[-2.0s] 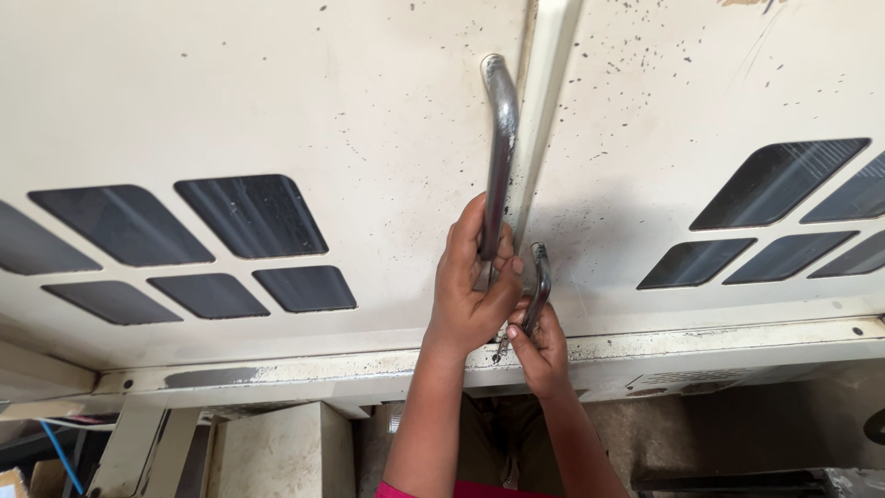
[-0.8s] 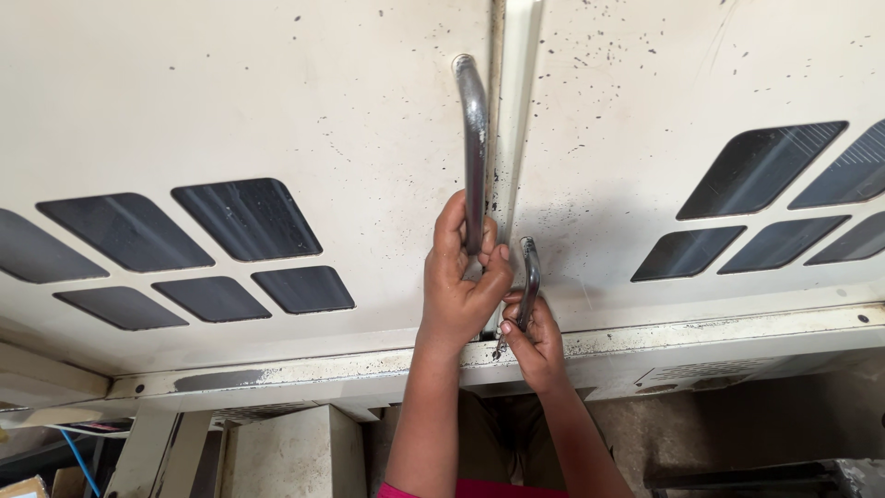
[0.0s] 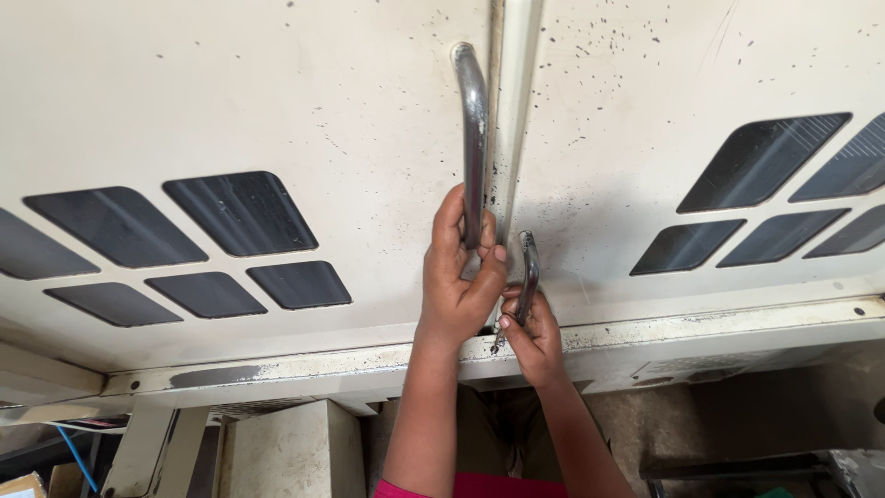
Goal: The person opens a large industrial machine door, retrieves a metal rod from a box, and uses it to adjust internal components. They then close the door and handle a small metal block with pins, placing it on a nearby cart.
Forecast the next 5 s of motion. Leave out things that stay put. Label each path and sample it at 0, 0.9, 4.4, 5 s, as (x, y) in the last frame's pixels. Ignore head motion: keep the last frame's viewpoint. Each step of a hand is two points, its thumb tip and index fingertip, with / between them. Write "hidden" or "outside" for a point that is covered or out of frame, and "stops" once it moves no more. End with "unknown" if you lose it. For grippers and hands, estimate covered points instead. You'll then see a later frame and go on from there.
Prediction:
cream sliding door with long handle: (249, 177) (283, 178) (396, 192) outside
cream sliding door with short handle: (698, 163) (723, 178) (663, 157) (663, 157)
dull unmachined steel rod: hidden hidden outside (531, 389)
dull unmachined steel rod: hidden hidden outside (527, 396)
left hand: (497, 250)/(470, 180) (505, 268)/(489, 180) (447, 326)/(426, 287) (463, 425)/(464, 374)
right hand: (503, 318)/(506, 291) (529, 310)/(527, 301) outside (531, 433)/(534, 393)

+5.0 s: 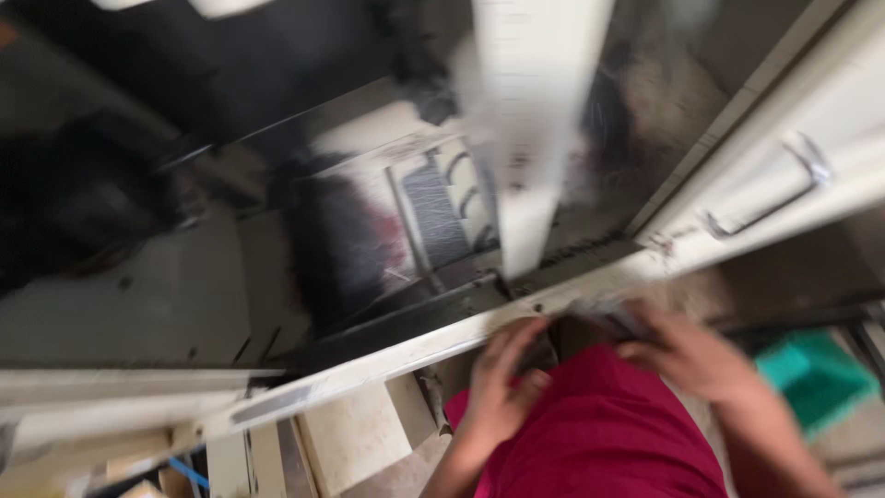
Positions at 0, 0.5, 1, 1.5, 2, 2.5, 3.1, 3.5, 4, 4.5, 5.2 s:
dull unmachined steel rod: (608, 317) (476, 380) (372, 251) (329, 172) (263, 148) (179, 118) (173, 128) (144, 145) (145, 146) (140, 149) (173, 158)
dull unmachined steel rod: (606, 325) (444, 405) (257, 371) (304, 341) (296, 333) (298, 337) (294, 338) (299, 337) (299, 336) (300, 337) (275, 350)
shiny machined steel pin: hidden (169, 169) (169, 169) (169, 169) (136, 147) (183, 205) (178, 215) (185, 233) (188, 234) (184, 238) (240, 272)
left hand: (548, 378)/(535, 325) (468, 391)/(465, 341) (272, 350)/(273, 334) (306, 333)/(314, 341) (295, 321)/(305, 337) (297, 325)/(309, 341) (292, 326)/(305, 343) (295, 327)/(307, 341) (299, 326)/(310, 342) (301, 327)/(313, 347) (281, 327)/(278, 331)
right hand: (619, 363)/(613, 320) (485, 383)/(467, 360) (360, 250)/(352, 248) (289, 178)/(303, 190) (160, 65)/(165, 90) (180, 66)/(176, 107) (172, 87)/(165, 118) (132, 117)/(117, 137) (130, 115)/(121, 142) (127, 119)/(117, 148) (142, 218)/(145, 231)

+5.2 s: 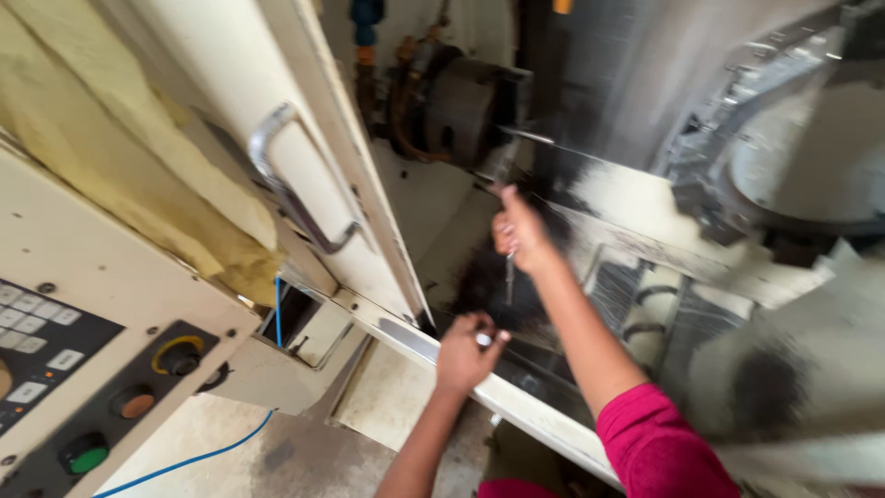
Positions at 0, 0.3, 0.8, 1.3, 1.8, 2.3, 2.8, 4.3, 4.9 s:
dull unmachined steel rod: (483, 340) (557, 404) outside outside outside outside outside outside outside
shiny machined steel pin: (510, 270) (575, 340) outside outside outside outside outside hidden outside
left hand: (508, 334)/(494, 330) (559, 404)/(561, 382) outside outside outside outside outside outside outside
right hand: (515, 189)/(493, 191) (513, 363)/(502, 336) outside outside outside outside outside outside outside

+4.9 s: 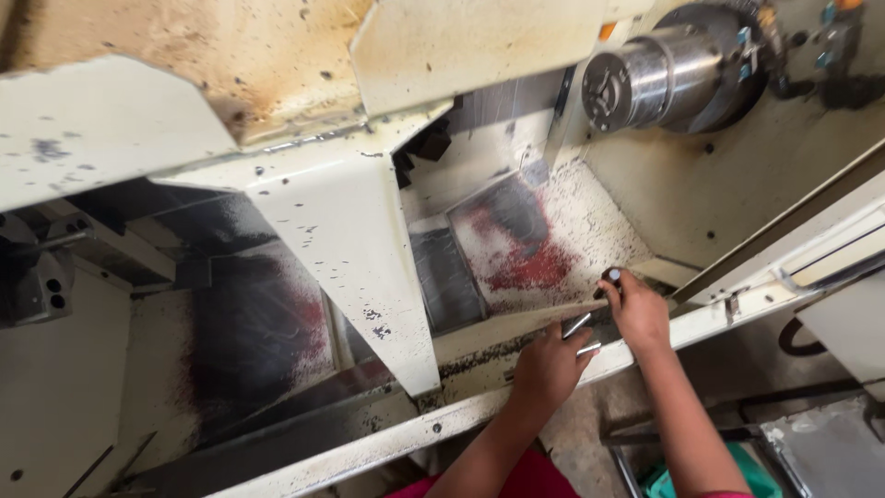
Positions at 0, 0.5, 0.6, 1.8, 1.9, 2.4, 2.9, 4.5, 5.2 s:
cream sliding door with short handle: (802, 242) (802, 242) (802, 242) (802, 242) (802, 242) (802, 242) (769, 237) hidden (399, 439)
dull unmachined steel rod: (610, 282) (610, 281) (616, 275) hidden hidden hidden (582, 86) hidden hidden
shiny machined steel pin: (575, 326) (575, 325) (575, 325) (565, 322) (567, 316) (573, 313) (582, 311) outside outside
shiny machined steel pin: (586, 349) (585, 346) (585, 347) (575, 344) (577, 340) (584, 336) (592, 334) outside outside
left hand: (594, 355)/(587, 333) (599, 355)/(580, 344) (600, 354)/(580, 345) (592, 348)/(572, 342) (593, 347)/(572, 342) (599, 343)/(576, 339) (607, 336)/(590, 328) outside outside
right hand: (601, 283)/(615, 277) (603, 281)/(614, 267) (606, 270)/(619, 250) (565, 113)/(549, 92) (568, 116)/(548, 90) (566, 120)/(550, 83) (817, 211)/(811, 204) unknown

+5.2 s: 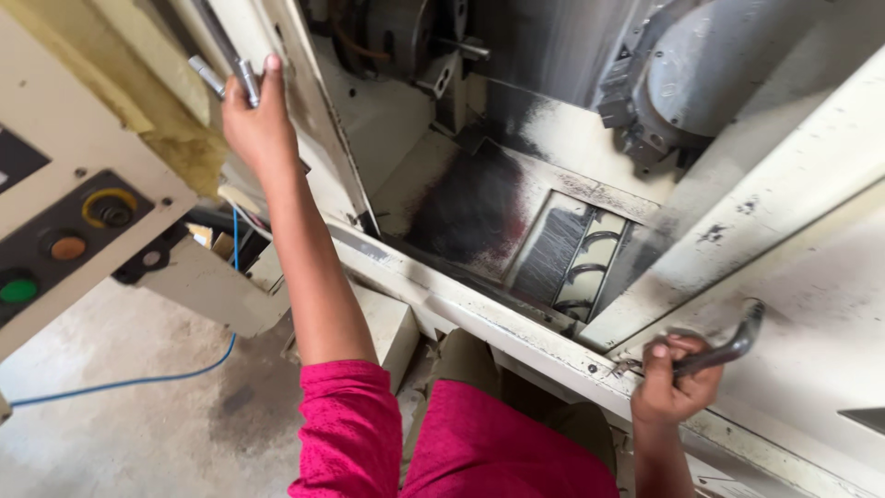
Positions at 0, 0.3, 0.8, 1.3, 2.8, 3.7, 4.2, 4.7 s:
cream sliding door with long handle: (270, 97) (276, 89) (412, 133) (471, 144) (468, 192) stops
cream sliding door with short handle: (788, 311) (799, 321) (805, 360) stops
shiny machined steel pin: (209, 77) (272, 104) (563, 190) (717, 257) (650, 437) outside outside outside
shiny machined steel pin: (249, 83) (310, 123) (588, 250) (733, 325) (636, 433) outside outside outside
left hand: (275, 61)/(270, 94) (339, 99)/(330, 121) (639, 245)/(613, 227) (763, 336)/(766, 284) (696, 484)/(686, 381) outside/(745, 465) (645, 463)/(673, 438) (662, 476)/(686, 447)
right hand: (659, 348)/(675, 343) (658, 342)/(676, 339) (657, 363)/(679, 356) (606, 384)/(688, 372) (612, 484)/(594, 477) outside outside outside

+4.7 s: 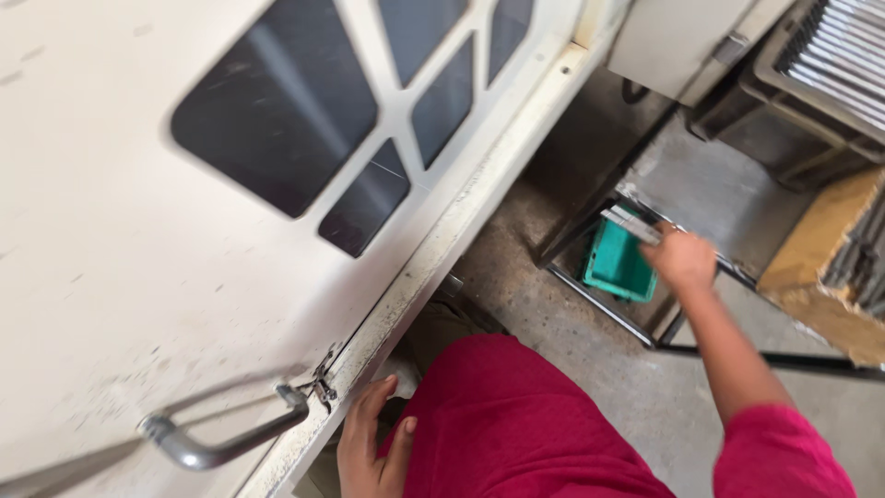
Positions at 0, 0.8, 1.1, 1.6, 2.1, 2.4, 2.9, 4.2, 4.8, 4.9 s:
shiny machined steel pin: (636, 221) (411, 369) (394, 403) (404, 407) (410, 423) (411, 390) (396, 443) outside (388, 495) (385, 493)
shiny machined steel pin: (629, 228) (404, 397) (391, 419) (411, 436) (408, 451) (411, 423) (394, 473) outside outside outside
black notched metal gauge block: (643, 271) outside outside outside outside outside outside outside outside outside
left hand: (413, 412)/(391, 375) (326, 476)/(322, 451) outside/(325, 462) outside/(304, 495) outside outside outside outside outside outside
right hand: (639, 247)/(655, 234) (419, 408)/(411, 408) (403, 432)/(395, 417) (412, 439)/(414, 432) (418, 446)/(413, 440) (422, 424)/(418, 421) (392, 487)/(403, 458) outside/(417, 491) stops

